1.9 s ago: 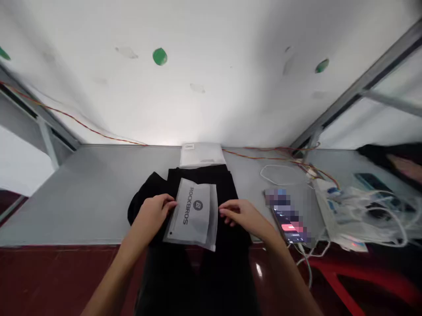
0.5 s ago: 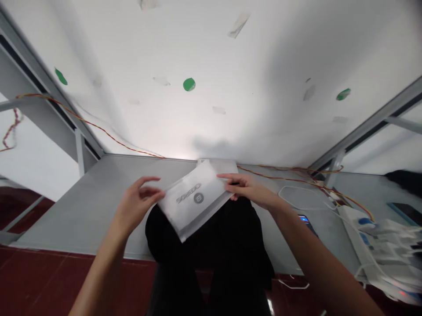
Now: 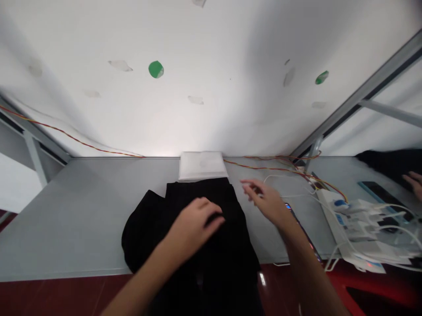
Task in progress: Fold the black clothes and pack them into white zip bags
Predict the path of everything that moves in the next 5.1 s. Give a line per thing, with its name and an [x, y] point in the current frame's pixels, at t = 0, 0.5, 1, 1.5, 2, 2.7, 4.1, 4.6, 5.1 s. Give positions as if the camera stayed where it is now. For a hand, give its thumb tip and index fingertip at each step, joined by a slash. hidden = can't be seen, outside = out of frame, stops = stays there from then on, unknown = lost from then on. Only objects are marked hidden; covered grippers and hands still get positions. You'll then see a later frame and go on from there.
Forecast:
small black garment: [206, 215] [213, 223] [198, 230] [197, 230] [204, 243] [198, 227] [198, 227] [198, 227] [204, 224]
left hand: [221, 217]/[221, 214] [198, 223]/[192, 214] [178, 227]/[177, 215] [152, 223]/[152, 209] [163, 263]/[167, 253] [189, 217]/[189, 200] [192, 220]/[189, 198] [192, 219]/[188, 198] [183, 189]/[183, 187]
right hand: [240, 187]/[237, 183] [240, 219]/[231, 204] [218, 233]/[214, 210] [232, 222]/[227, 213] [252, 256]/[242, 246] [207, 218]/[208, 197] [204, 215]/[206, 194] [207, 214]/[206, 196] [233, 195]/[226, 182]

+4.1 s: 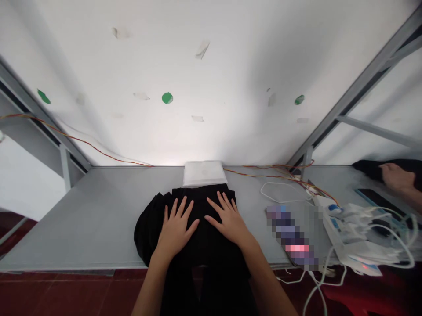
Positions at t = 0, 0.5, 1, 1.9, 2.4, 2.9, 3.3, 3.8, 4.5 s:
small black garment: [200, 223] [200, 223] [205, 219] [202, 244] [198, 231] [188, 236] [188, 235] [193, 220] [190, 228]
left hand: [196, 220]/[194, 201] [196, 220]/[193, 201] [188, 192]/[188, 190] [163, 261]/[172, 246] [164, 217]/[163, 213] [164, 239]/[163, 246] [162, 227]/[158, 229] [193, 219]/[177, 206] [182, 225]/[180, 212]
right hand: [207, 217]/[208, 198] [209, 216]/[209, 199] [233, 198]/[226, 186] [248, 245]/[238, 244] [236, 214]/[236, 212] [191, 234]/[185, 217] [195, 232]/[192, 215] [207, 223]/[208, 202] [201, 233]/[197, 210]

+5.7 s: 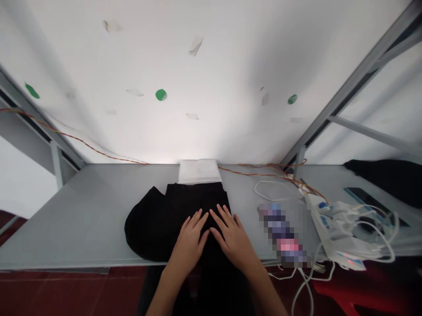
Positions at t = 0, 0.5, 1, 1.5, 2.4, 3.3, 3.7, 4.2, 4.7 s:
frosted zip bag with ROCKBROS logo: [199, 171] [197, 172] [182, 190] [180, 209] [178, 208] [177, 221] [188, 203] [197, 210] [189, 209]
small black garment: [207, 224] [202, 228] [202, 228] [211, 224] [196, 225] [185, 227] [192, 213] [201, 218] [193, 216]
left hand: [206, 231]/[210, 214] [180, 177]/[178, 173] [169, 211]/[168, 199] [187, 224]/[185, 229] [179, 224]/[181, 233] [192, 238]/[194, 240] [186, 225]/[186, 232] [191, 244]/[193, 234] [183, 242]/[189, 235]
right hand: [211, 231]/[209, 212] [216, 174]/[216, 171] [209, 180]/[208, 174] [221, 223]/[224, 216] [202, 223]/[195, 213] [179, 225]/[177, 212] [193, 210]/[189, 201] [214, 225]/[214, 207] [201, 227]/[196, 220]

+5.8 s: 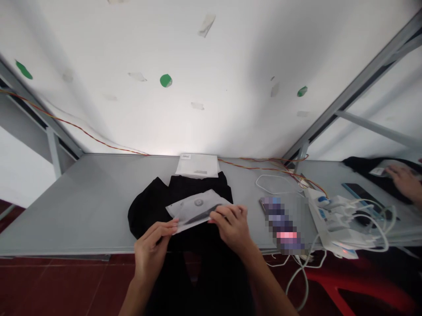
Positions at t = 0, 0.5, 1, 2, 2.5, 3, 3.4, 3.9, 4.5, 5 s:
frosted zip bag with ROCKBROS logo: [198, 210] [196, 217] [175, 184] [157, 162] stops
small black garment: [199, 213] [197, 222] [176, 188] [158, 163] stops
small black garment: hidden hidden hidden [197, 202] [197, 227] [191, 219] [185, 225] [176, 221] [200, 213] [185, 217]
left hand: [174, 230]/[179, 235] [168, 220]/[168, 210] [158, 186]/[156, 180] [172, 203]/[176, 201] [151, 240]/[165, 231] [157, 202]/[157, 195] [159, 231]/[155, 229] [154, 210]/[144, 214] [195, 229]/[196, 230] [174, 210]/[171, 203]
right hand: [211, 215]/[209, 215] [222, 215]/[221, 207] [188, 189]/[188, 176] [230, 213]/[221, 211] [241, 238]/[231, 235] [228, 210]/[223, 201] [185, 226]/[187, 206] [179, 220]/[178, 203] [221, 196]/[215, 184] [188, 214]/[193, 197]

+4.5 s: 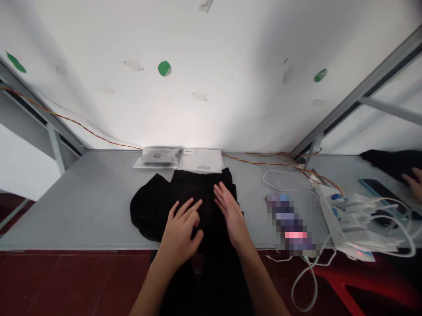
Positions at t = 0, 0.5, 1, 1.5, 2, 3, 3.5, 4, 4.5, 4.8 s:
frosted zip bag with white label: [201, 160] [201, 160] [201, 160] [201, 160] [205, 158] [180, 199] [184, 197] [185, 200] [185, 204] [180, 205]
small black garment: [203, 211] [187, 214] [226, 218] [202, 211] [204, 213] [210, 210] [201, 209] [195, 205] [188, 208] [183, 210]
left hand: [198, 227]/[198, 229] [176, 208]/[173, 200] [218, 215]/[227, 213] [190, 207]/[190, 196] [196, 162]/[195, 166] [187, 221]/[190, 220] [193, 220]/[194, 223] [197, 222]/[199, 225] [198, 223]/[201, 226] [190, 221]/[194, 224]
right hand: [225, 193]/[219, 181] [190, 212]/[196, 194] [237, 219]/[234, 197] [221, 195]/[212, 188] [220, 159]/[219, 154] [217, 214]/[214, 186] [206, 208]/[202, 195] [195, 205]/[194, 192] unknown

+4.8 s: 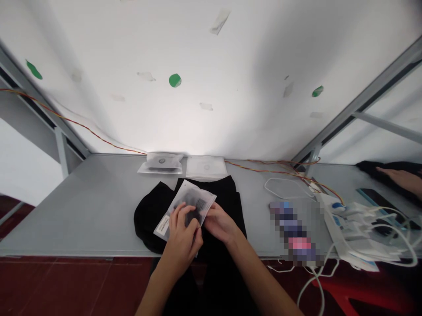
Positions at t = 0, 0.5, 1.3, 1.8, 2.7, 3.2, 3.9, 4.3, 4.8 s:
frosted zip bag with white label: [185, 211] [211, 224] [216, 223] [210, 223] [162, 159] stops
small black garment: [189, 216] [212, 228] [217, 229] [210, 233] [162, 160] stops
small black garment: hidden hidden hidden hidden [191, 203] [207, 203] [200, 226] [203, 238] [202, 226]
left hand: [196, 227]/[200, 231] [195, 263]/[194, 248] [190, 246]/[199, 248] [173, 233]/[179, 238] [151, 164]/[148, 157] [185, 182]/[186, 178] [166, 241]/[175, 220] [159, 247]/[172, 234] [171, 208]/[171, 202]
right hand: [197, 211]/[194, 200] [226, 230]/[223, 223] [227, 238]/[224, 240] [244, 239]/[241, 236] [194, 164]/[192, 157] [225, 191]/[226, 169] [233, 253]/[224, 235] [247, 249]/[236, 243] [232, 210]/[230, 201]

